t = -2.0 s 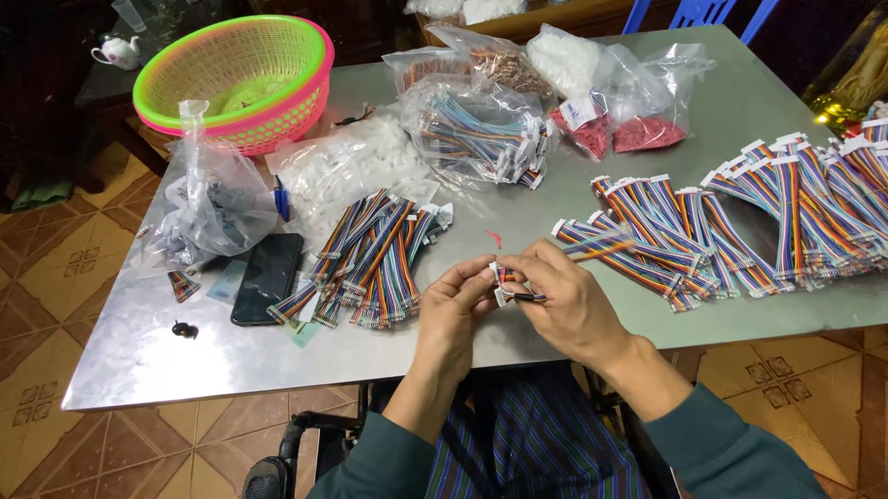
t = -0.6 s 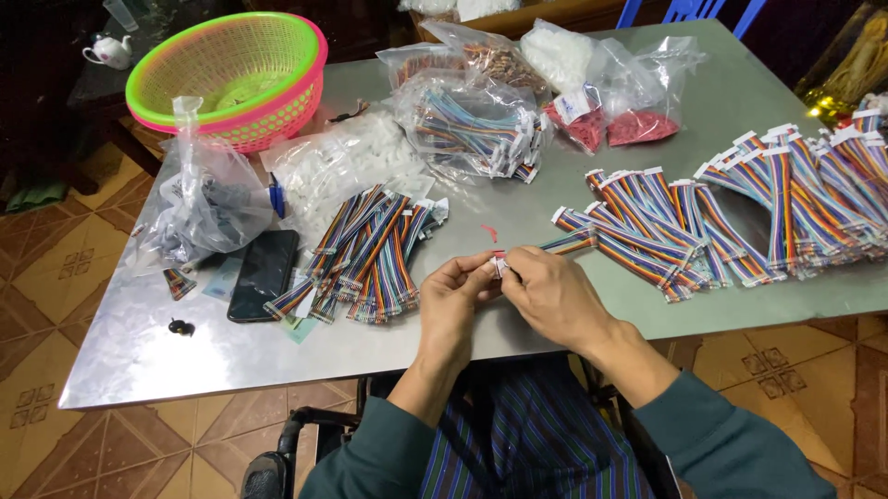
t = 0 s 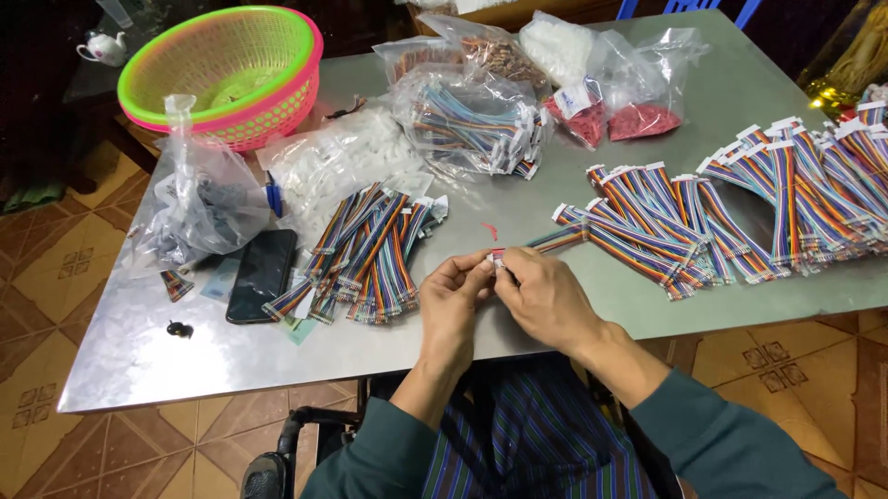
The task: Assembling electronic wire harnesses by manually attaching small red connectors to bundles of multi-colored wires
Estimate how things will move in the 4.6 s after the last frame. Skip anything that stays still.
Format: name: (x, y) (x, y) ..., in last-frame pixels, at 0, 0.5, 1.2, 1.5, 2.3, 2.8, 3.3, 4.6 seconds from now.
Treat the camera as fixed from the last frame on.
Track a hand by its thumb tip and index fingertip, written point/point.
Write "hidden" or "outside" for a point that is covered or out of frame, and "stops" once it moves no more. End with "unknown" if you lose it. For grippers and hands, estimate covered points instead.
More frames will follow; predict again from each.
rainbow ribbon cable with white ends: (545, 244) (580, 237) hidden hidden hidden hidden hidden hidden
small black tool with white connector tip: hidden hidden (531, 246) (569, 213) (524, 285) (517, 285) (519, 264) (527, 241)
left hand: (489, 262)/(488, 251) (439, 229)/(434, 205) (394, 195)/(389, 179) (377, 158)/(379, 151) (479, 268)/(479, 253) (489, 268)/(491, 256) (487, 264)/(489, 254) (483, 251)/(471, 233)
right hand: (497, 269)/(512, 280) (578, 238)/(579, 215) (539, 244)/(535, 241) (575, 223)/(562, 208) (511, 269)/(500, 248) (499, 282)/(481, 257) (510, 266)/(509, 274) (540, 257)/(540, 250)

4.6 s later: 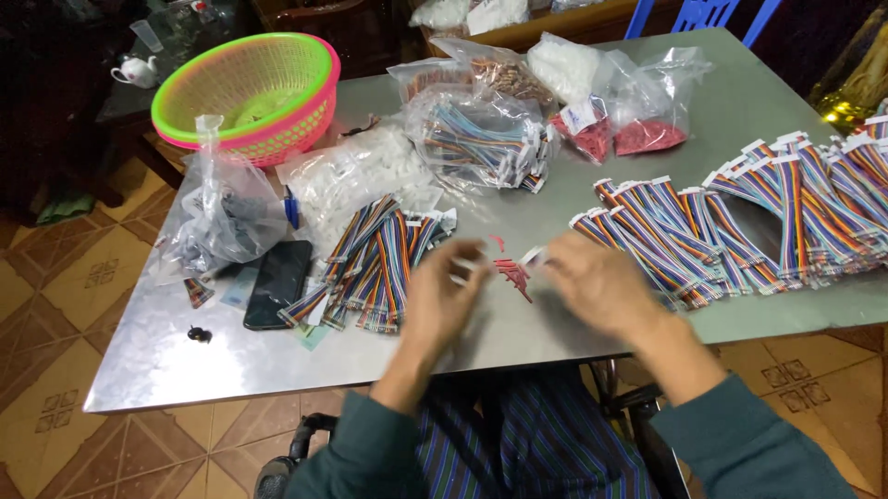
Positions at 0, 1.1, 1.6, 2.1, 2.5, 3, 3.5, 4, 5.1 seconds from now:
rainbow ribbon cable with white ends: hidden (422, 195) (491, 229) (565, 253) (560, 249) (554, 242) (551, 253) (549, 245) (613, 266)
small black tool with white connector tip: (536, 256) (555, 251) (550, 274) (537, 286) (526, 285) (529, 268) hidden hidden (540, 282)
left hand: (493, 266)/(481, 248) (411, 154)/(413, 131) (454, 255)/(447, 242) (490, 278)/(488, 264) (495, 277)/(497, 264) (493, 276)/(495, 267) (507, 282)/(506, 270) (498, 277)/(496, 267) (400, 210)/(403, 184)
right hand: (549, 271)/(549, 265) (543, 261)/(543, 249) (546, 278)/(535, 268) (526, 281)/(506, 260) (504, 287)/(494, 267) (504, 295)/(506, 253) (514, 281)/(529, 296) (507, 281)/(523, 294) (531, 297)/(531, 283)

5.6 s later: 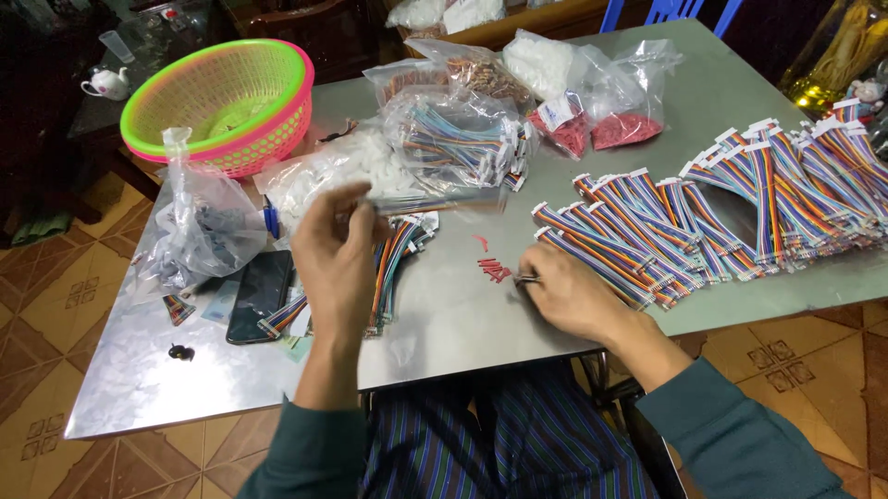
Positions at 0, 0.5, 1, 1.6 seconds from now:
rainbow ribbon cable with white ends: (437, 201) (512, 259) (554, 249) (539, 255)
small black tool with white connector tip: (526, 277) (545, 262) (522, 283) (502, 290)
left hand: (365, 209)/(370, 190) (462, 279)/(456, 266) (478, 280)/(476, 266) (476, 284)/(483, 271)
right hand: (531, 283)/(527, 276) (541, 265)/(517, 250) (507, 284)/(488, 258) (493, 292)/(470, 263)

